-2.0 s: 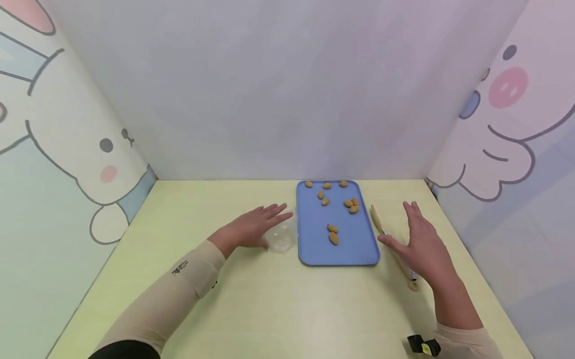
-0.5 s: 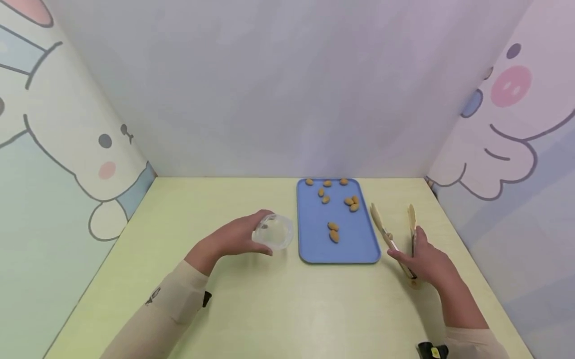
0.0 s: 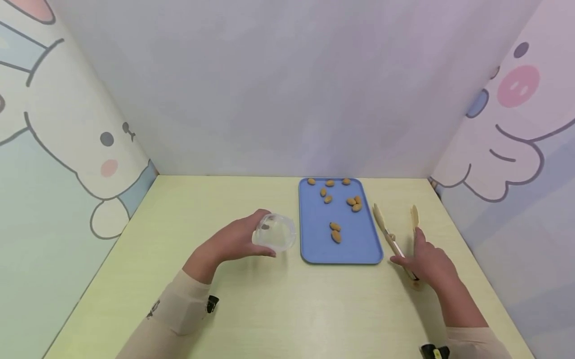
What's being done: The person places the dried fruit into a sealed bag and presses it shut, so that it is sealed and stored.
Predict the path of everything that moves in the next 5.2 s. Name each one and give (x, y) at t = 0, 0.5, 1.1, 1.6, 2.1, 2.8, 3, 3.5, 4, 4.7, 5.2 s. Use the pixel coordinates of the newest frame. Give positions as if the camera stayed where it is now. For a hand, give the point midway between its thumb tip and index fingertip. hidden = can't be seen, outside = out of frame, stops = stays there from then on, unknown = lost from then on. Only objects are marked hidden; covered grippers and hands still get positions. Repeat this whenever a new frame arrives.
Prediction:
cream-tipped metal tongs: (404, 244) (407, 241) (409, 234) (413, 236) (416, 233) (398, 231) (388, 238) (384, 246) (378, 252) (375, 250) (373, 248)
right hand: (411, 247) (420, 246) (427, 234) (429, 240) (431, 241) (410, 243) (402, 253) (394, 259) (392, 266) (391, 265) (385, 262)

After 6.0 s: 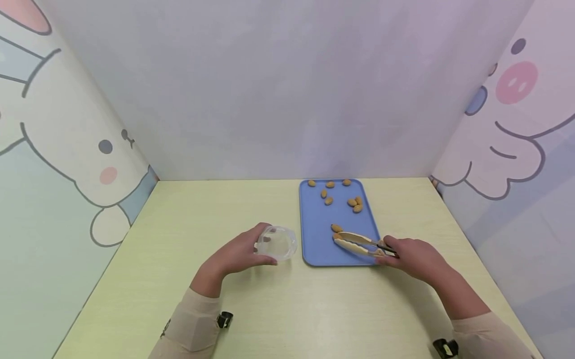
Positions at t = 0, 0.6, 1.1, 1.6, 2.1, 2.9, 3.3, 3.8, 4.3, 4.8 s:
cream-tipped metal tongs: (372, 248) (373, 249) (372, 247) (368, 244) (360, 242) (344, 242) (336, 242) (324, 246) (328, 245) (350, 236)
almond: (338, 237) (337, 238) (335, 235) (330, 232) (321, 232) (302, 233) (294, 236) (284, 240) (276, 243) (274, 244)
right hand: (386, 262) (389, 264) (388, 263) (385, 259) (377, 255) (360, 253) (351, 254) (338, 256) (338, 252) (365, 253)

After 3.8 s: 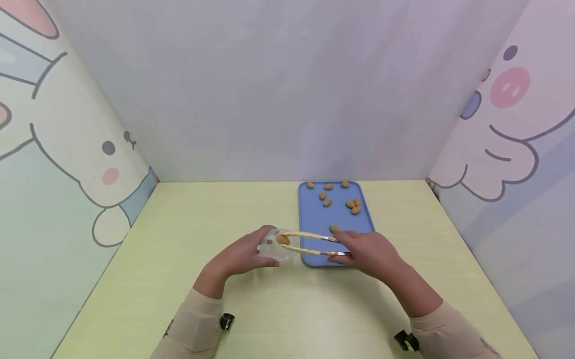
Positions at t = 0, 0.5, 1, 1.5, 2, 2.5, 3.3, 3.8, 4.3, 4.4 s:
cream-tipped metal tongs: (323, 245) (326, 245) (347, 236) (362, 236) (368, 240) stops
right hand: (336, 256) (336, 252) (362, 252) (376, 253) (381, 255) stops

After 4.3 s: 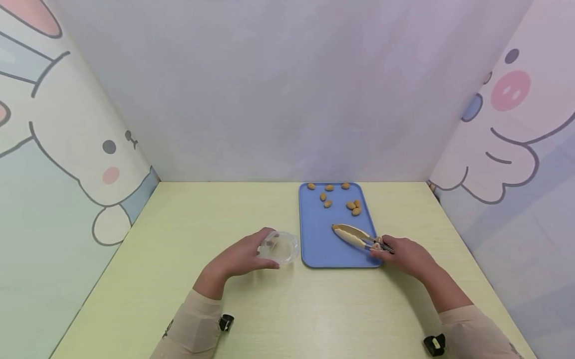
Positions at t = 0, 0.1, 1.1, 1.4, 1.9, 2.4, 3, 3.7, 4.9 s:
cream-tipped metal tongs: (370, 243) (371, 244) (366, 240) (361, 240) (350, 244) (340, 249) (330, 254) (328, 255) (359, 233)
almond: (336, 227) (336, 228) (330, 224) (322, 224) (308, 229) (296, 236) (286, 246) (276, 247) (274, 247)
right hand: (382, 257) (383, 257) (380, 256) (376, 257) (366, 260) (354, 264) (344, 268) (339, 266) (373, 251)

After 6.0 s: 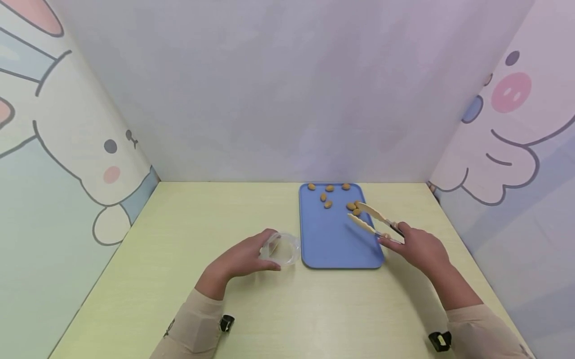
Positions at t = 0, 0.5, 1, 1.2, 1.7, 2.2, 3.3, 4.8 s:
cream-tipped metal tongs: (382, 228) (382, 230) (381, 229) (380, 228) (379, 227) (379, 228) (378, 227) (366, 233)
almond: (357, 212) (357, 212) (357, 212) (357, 212) (357, 212) (356, 212) (353, 212) (334, 216)
right hand: (392, 240) (392, 241) (390, 239) (389, 238) (389, 236) (390, 237) (392, 241) (379, 250)

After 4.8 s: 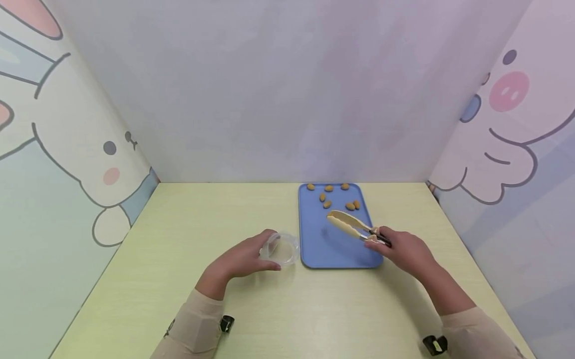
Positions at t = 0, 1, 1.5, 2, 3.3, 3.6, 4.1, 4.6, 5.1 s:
cream-tipped metal tongs: (365, 232) (333, 254) (329, 255) (331, 252) (372, 220) (376, 219) (378, 217) (377, 219) (374, 220)
almond: (332, 216) (291, 244) (287, 246) (279, 245) (275, 241) stops
right hand: (378, 250) (347, 270) (340, 268) (341, 263) (383, 233) stops

